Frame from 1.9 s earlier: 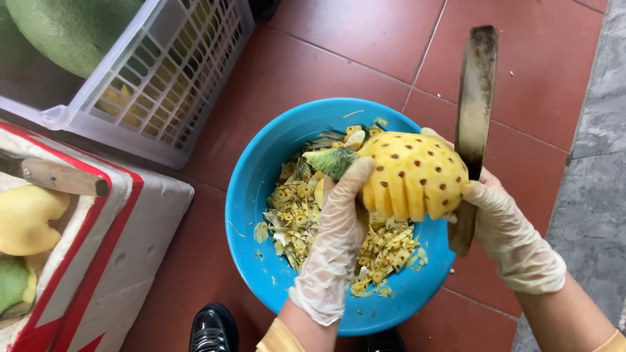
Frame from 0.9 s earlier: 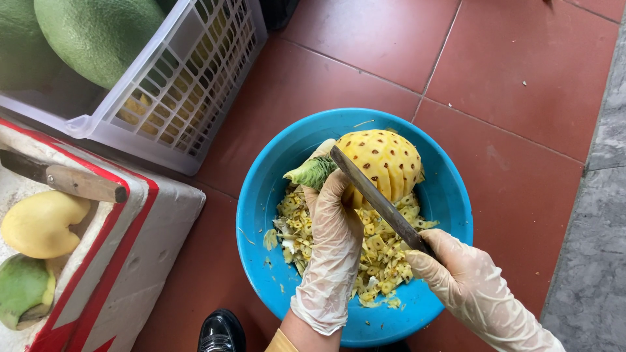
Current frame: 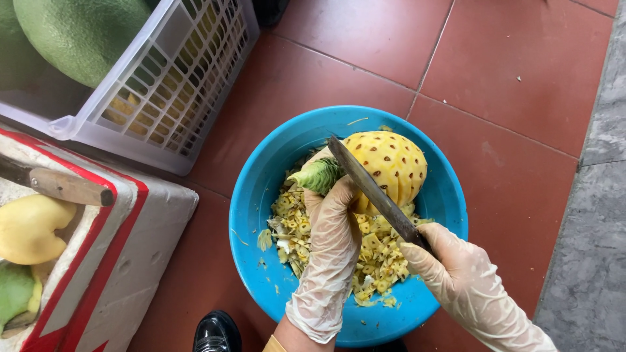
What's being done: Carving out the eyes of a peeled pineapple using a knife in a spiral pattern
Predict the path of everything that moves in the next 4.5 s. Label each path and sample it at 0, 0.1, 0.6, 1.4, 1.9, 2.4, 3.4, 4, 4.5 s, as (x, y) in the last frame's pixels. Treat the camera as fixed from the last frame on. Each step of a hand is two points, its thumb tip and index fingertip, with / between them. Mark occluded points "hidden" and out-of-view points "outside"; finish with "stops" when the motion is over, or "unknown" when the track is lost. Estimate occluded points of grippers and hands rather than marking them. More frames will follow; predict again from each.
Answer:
peeled pineapple with green stem: (379, 171) (378, 169) (386, 173) (385, 176) (399, 183) (388, 184) (408, 189) (406, 188) (399, 189)
long dark-bladed knife: (381, 199) (382, 198) (388, 184) (418, 217) (422, 212) (466, 215) (410, 221) (407, 222) (435, 238)
left hand: (354, 186)/(336, 175) (356, 184)/(340, 164) (384, 190)/(354, 158) (358, 180)/(339, 163) (378, 188)/(366, 156) (362, 188)/(350, 160) (379, 202)/(365, 167) (362, 196)/(366, 199) (361, 194)/(355, 162)
right hand: (406, 250)/(410, 243) (406, 250)/(408, 247) (402, 231)/(401, 236) (444, 230)/(405, 271) (443, 223)/(407, 268) (476, 243)/(433, 258) (419, 258)/(411, 270) (418, 277)/(408, 260) (462, 254)/(414, 294)

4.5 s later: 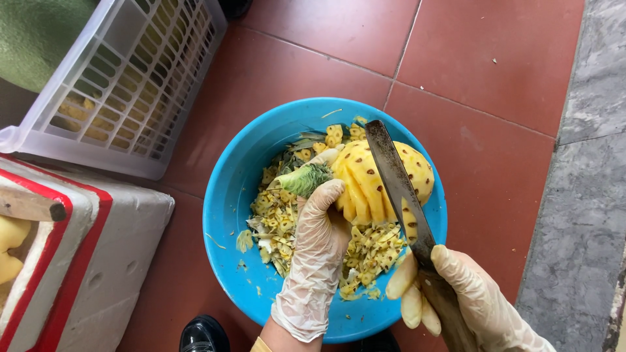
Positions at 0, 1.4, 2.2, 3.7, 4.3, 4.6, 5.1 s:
peeled pineapple with green stem: (378, 182) (374, 190) (384, 197) (395, 216) (358, 177) (335, 170) (345, 173)
long dark-bladed knife: (416, 230) (399, 238) (400, 234) (428, 230) (407, 260) (407, 271) (394, 260)
left hand: (338, 190)/(331, 157) (358, 208)/(339, 165) (372, 215)/(364, 177) (381, 229)/(381, 185) (338, 193)/(315, 160) (302, 184)/(285, 155) (296, 181)/(299, 174)
right hand: (443, 245)/(398, 288) (420, 286)/(407, 288) (418, 272)/(401, 288) (456, 240)/(407, 292) (438, 291)/(411, 323) (440, 315)/(410, 337) (415, 295)/(405, 308)

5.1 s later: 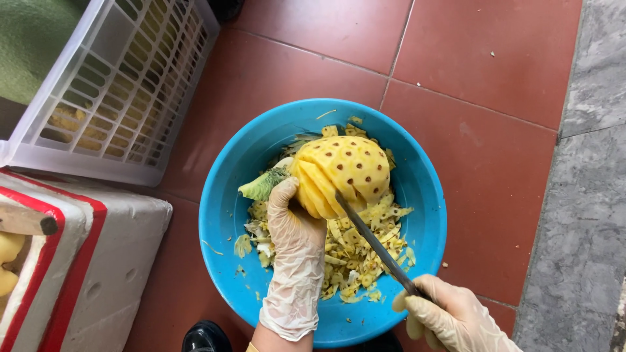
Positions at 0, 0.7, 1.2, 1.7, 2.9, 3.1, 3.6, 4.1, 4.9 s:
peeled pineapple with green stem: (337, 176) (347, 181) (349, 182) (369, 194) (366, 190) (368, 190) (378, 198) (376, 198) (335, 178)
long dark-bladed knife: (389, 262) (384, 247) (384, 247) (383, 234) (418, 243) (418, 243) (421, 239) (426, 233) (434, 279)
left hand: (289, 185)/(292, 178) (293, 186)/(299, 174) (296, 186)/(300, 174) (314, 194)/(317, 186) (318, 188)/(325, 178) (319, 189)/(325, 177) (330, 197)/(331, 194) (337, 199)/(331, 178) (287, 177)/(290, 166)
right hand: (410, 297)/(402, 310) (399, 288)/(401, 281) (399, 291)/(402, 278) (398, 277)/(402, 270) (440, 258)/(402, 295) (438, 258)/(401, 295) (440, 253)/(399, 290) (442, 249)/(399, 284) (438, 289)/(413, 288)

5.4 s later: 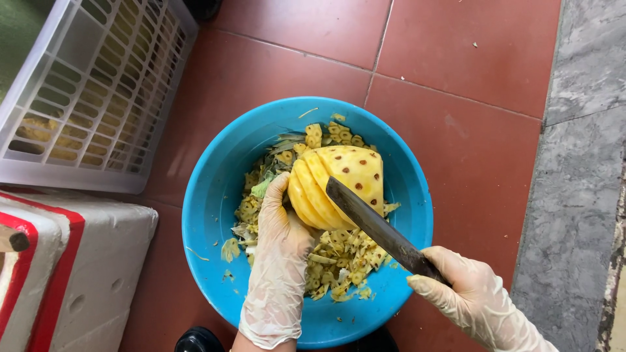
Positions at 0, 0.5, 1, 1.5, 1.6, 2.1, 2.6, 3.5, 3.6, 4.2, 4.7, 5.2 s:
peeled pineapple with green stem: (335, 186) (336, 185) (348, 186) (346, 193) (347, 194) (348, 195) (361, 199) (346, 182) (350, 186) stops
long dark-bladed knife: (393, 242) (387, 234) (385, 218) (429, 246) (426, 249) (421, 250) (416, 236) (389, 229) (386, 224) (390, 224) (421, 235) (416, 241)
left hand: (285, 177)/(294, 175) (287, 179)/(292, 174) (295, 178)/(301, 174) (301, 178)/(309, 176) (302, 178)/(312, 176) (304, 179)/(312, 177) (315, 182)/(321, 178) (292, 188)/(297, 180) (298, 191)/(304, 183) (311, 206)/(300, 166) (306, 190)/(312, 178) (302, 189)/(305, 180)
right hand: (412, 283)/(413, 268) (406, 274)/(409, 264) (403, 259)/(402, 261) (456, 264)/(412, 299) (453, 266)/(409, 303) (451, 265)/(409, 305) (432, 235)/(397, 281) (402, 268)/(401, 273) (404, 265)/(396, 268) (399, 259)/(384, 272) (445, 251)/(397, 290) (440, 251)/(398, 291)

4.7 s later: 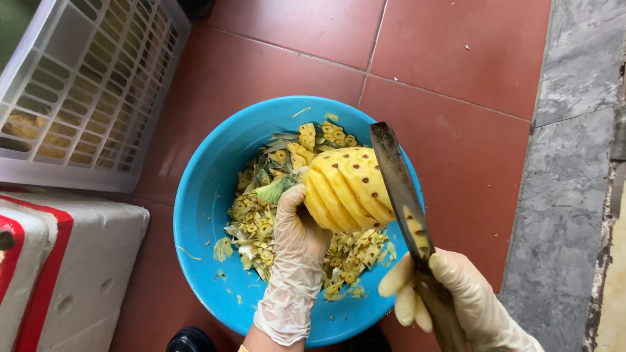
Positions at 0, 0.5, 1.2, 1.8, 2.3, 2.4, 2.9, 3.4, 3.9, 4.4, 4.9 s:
peeled pineapple with green stem: (347, 189) (346, 187) (354, 193) (364, 199) (333, 183) (328, 183) (328, 188) (331, 192) (345, 197) (337, 199) (338, 201)
long dark-bladed knife: (417, 235) (412, 240) (409, 237) (405, 225) (380, 241) (387, 236) (389, 235) (388, 238) (393, 229) (421, 247) (414, 243)
left hand: (302, 190)/(308, 178) (298, 189)/(301, 180) (307, 198)/(312, 170) (324, 210)/(317, 177) (285, 191)/(286, 186) (281, 187)/(284, 178) (280, 182)/(283, 176) (281, 184)/(280, 182) (297, 187)/(297, 183) stops
right hand: (440, 251)/(393, 289) (435, 250)/(393, 291) (428, 249)/(386, 290) (424, 229)/(381, 272) (397, 286)/(386, 280) (403, 281)/(397, 276) (409, 277)/(401, 276) (401, 274)/(392, 277) (403, 256)/(386, 270) (450, 259)/(409, 294) (443, 254)/(399, 292)

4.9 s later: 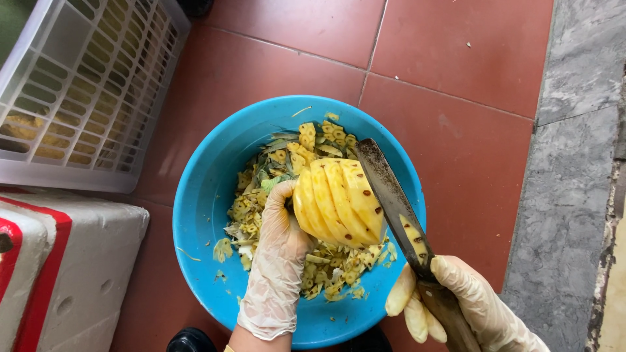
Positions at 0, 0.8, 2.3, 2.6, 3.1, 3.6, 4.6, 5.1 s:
peeled pineapple with green stem: (338, 201) (333, 194) (372, 199) (346, 182) (340, 179) (361, 186) (355, 187) (365, 192)
long dark-bladed knife: (415, 244) (417, 247) (445, 187) (374, 245) (372, 244) (371, 235) (399, 248) (399, 244)
left hand: (294, 186)/(297, 182) (285, 189)/(289, 180) (324, 197)/(320, 173) (298, 183)/(297, 161) (295, 183)/(295, 163) (313, 189)/(316, 165) (312, 184)/(310, 167) (322, 188)/(318, 165)
right hand: (444, 256)/(400, 294) (436, 278)/(401, 293) (436, 216)/(420, 203) (391, 297)/(383, 275) (386, 286)/(388, 276) (386, 277)/(388, 278) (421, 264)/(381, 305) (416, 258)/(382, 305)

